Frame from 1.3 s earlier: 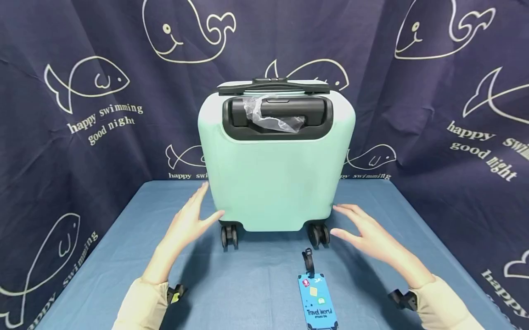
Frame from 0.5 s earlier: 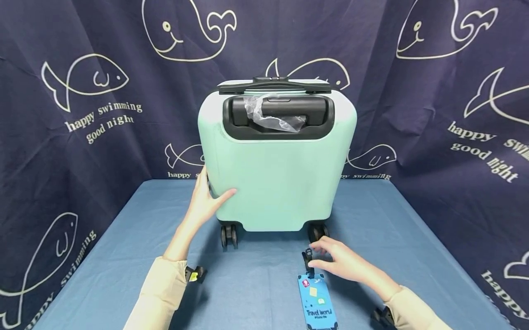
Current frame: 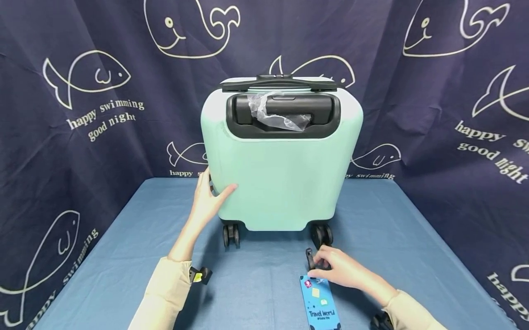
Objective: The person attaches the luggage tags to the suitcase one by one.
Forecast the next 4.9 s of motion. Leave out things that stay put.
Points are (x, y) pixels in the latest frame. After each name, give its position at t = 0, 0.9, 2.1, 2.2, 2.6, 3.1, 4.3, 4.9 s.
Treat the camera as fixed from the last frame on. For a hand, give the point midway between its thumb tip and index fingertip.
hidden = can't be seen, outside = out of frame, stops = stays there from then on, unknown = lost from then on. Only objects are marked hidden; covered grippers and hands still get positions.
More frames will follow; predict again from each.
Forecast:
blue luggage tag with black strap: (319, 302) (320, 303) (324, 281) (325, 279) (328, 270) (331, 253) (335, 206) (339, 187)
right hand: (316, 273) (320, 278) (326, 257) (327, 255) (332, 248) (337, 231) (350, 183) (353, 162)

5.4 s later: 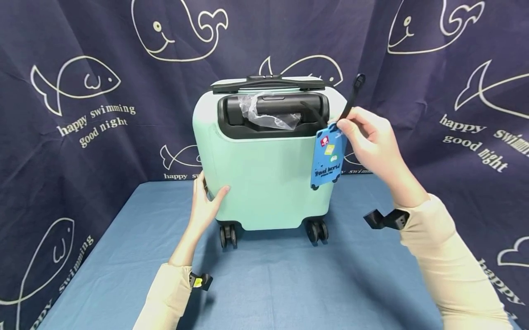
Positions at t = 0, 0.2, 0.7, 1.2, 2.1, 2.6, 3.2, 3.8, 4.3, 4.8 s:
blue luggage tag with black strap: (328, 156) (326, 150) (324, 133) (321, 118) (307, 109) (301, 108) (299, 101) stops
left hand: (221, 176) (221, 176) (221, 177) (221, 178) (220, 178) (220, 178) (220, 179) (221, 180) (219, 183) (204, 165)
right hand: (343, 124) (339, 115) (330, 95) (318, 81) (298, 78) (286, 78) (285, 74) stops

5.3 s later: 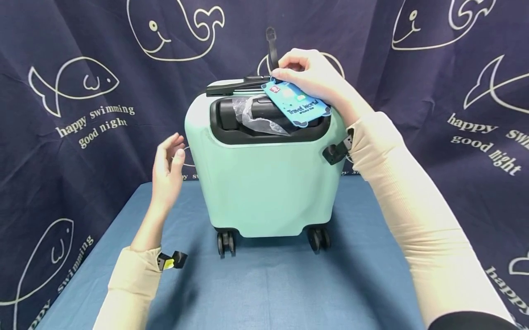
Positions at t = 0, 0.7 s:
left hand: (184, 142) (188, 98)

